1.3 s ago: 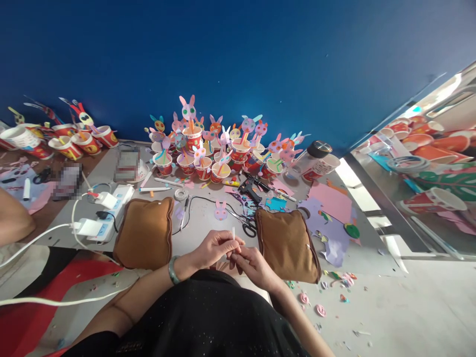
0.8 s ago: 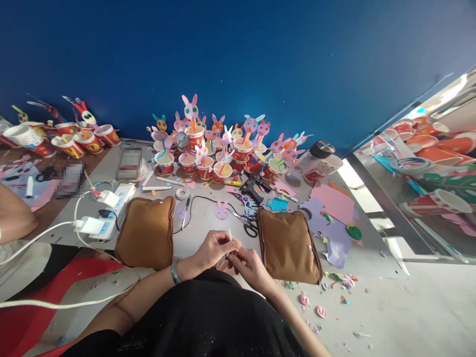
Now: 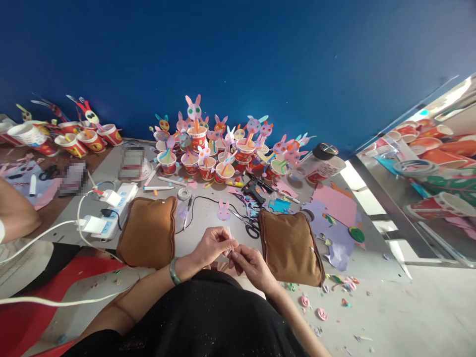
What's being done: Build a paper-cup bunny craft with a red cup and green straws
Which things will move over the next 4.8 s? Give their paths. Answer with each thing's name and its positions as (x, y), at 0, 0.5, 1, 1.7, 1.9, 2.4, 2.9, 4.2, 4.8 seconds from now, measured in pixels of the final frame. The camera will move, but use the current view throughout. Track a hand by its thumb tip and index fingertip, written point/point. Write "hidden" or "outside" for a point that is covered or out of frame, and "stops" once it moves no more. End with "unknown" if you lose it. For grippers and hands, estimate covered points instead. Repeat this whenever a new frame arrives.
thin white stick: (230, 238) (235, 237) (231, 232) (228, 233) (233, 231) (232, 233) (227, 236) (227, 235) (220, 229)
left hand: (239, 242)/(230, 245) (239, 238)/(234, 243) (237, 235)/(236, 240) (235, 238)/(226, 242) (235, 235)/(234, 240) (236, 240)/(230, 241) (236, 242)/(224, 242) (234, 238)/(227, 242) (229, 233)/(218, 239)
right hand: (232, 251)/(231, 261) (232, 251)/(232, 264) (230, 247)/(227, 255) (228, 246)/(224, 255) (232, 245)/(226, 254) (227, 247)/(226, 256) (227, 247)/(229, 259) (221, 250)/(232, 261) (218, 249)/(224, 261)

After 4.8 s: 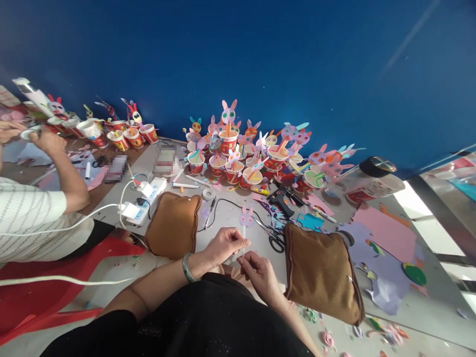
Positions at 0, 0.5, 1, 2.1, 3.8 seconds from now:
thin white stick: (244, 236) (234, 236) hidden (250, 198) (248, 200)
left hand: (255, 242)/(241, 245) (238, 216)/(235, 232) unknown
right hand: (240, 256)/(244, 270) (246, 252)/(252, 264) (302, 230)/(303, 237) (317, 210)/(317, 209) unknown

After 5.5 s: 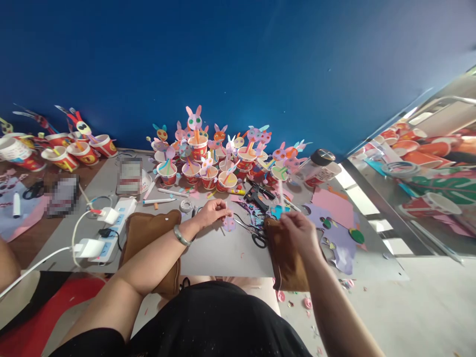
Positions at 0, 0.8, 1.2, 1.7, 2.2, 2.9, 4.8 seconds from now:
pale pink straw: (282, 196) (229, 215) (231, 216) (230, 214) (229, 215) (227, 215) (226, 211)
left hand: (235, 211)/(226, 211) (235, 210)/(228, 213) (236, 213)/(234, 219) (235, 212)/(230, 217) (234, 211)/(232, 216) (234, 209)/(226, 213) (231, 205)/(224, 211)
right hand: (281, 214)/(281, 217) (230, 227)/(230, 237) (229, 228)/(233, 238) (228, 227)/(227, 236) (229, 226)/(223, 231) (270, 182)/(274, 172) (340, 222)/(332, 219)

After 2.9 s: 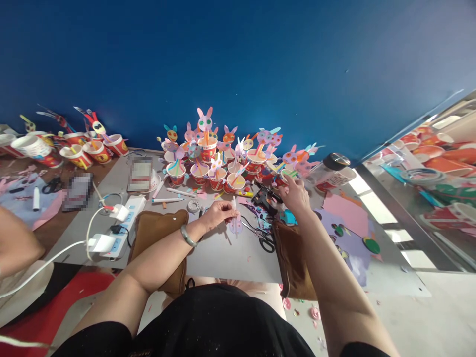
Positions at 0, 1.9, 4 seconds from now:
right hand: (280, 186)/(283, 176) (354, 231)/(345, 227) (290, 197)/(291, 198)

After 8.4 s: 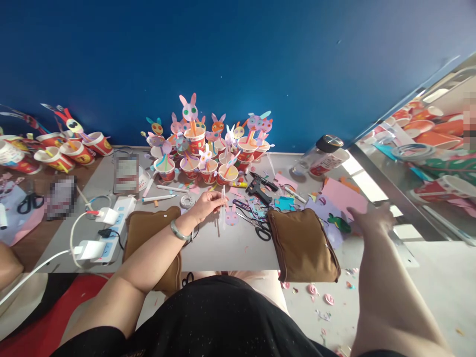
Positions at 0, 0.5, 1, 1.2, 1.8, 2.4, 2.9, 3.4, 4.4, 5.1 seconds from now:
left hand: (229, 200)/(227, 202) (228, 198)/(228, 200) (230, 203)/(224, 205) (232, 206)/(224, 208) (232, 202)/(231, 207) (231, 201)/(226, 208) (231, 202)/(222, 206) (230, 197)/(231, 206) (230, 200)/(221, 206) (224, 192)/(223, 198)
right hand: (339, 202)/(363, 199) (321, 209)/(332, 201) (276, 205)/(276, 203) (245, 217)/(244, 215) (224, 213)/(223, 221) (222, 217)/(224, 225) (222, 216)/(221, 224) (223, 215)/(223, 224) (218, 219)/(225, 230) (225, 220)/(221, 224)

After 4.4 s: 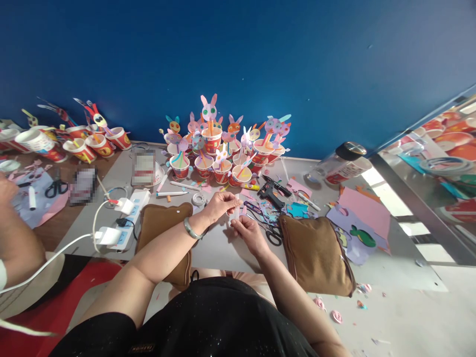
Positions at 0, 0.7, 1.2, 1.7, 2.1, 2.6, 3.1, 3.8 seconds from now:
left hand: (245, 201)/(235, 206) (238, 192)/(237, 198) (240, 193)/(240, 201) (238, 190)/(230, 198) (239, 191)/(230, 198) (240, 192)/(239, 199) (245, 204)/(235, 209) (248, 207)/(240, 210)
right hand: (231, 219)/(236, 231) (237, 221)/(232, 225) (237, 217)/(231, 220) (240, 221)/(234, 225) (242, 224)/(238, 230) (236, 230)/(242, 242) (327, 224)/(326, 230) (260, 187)/(266, 178)

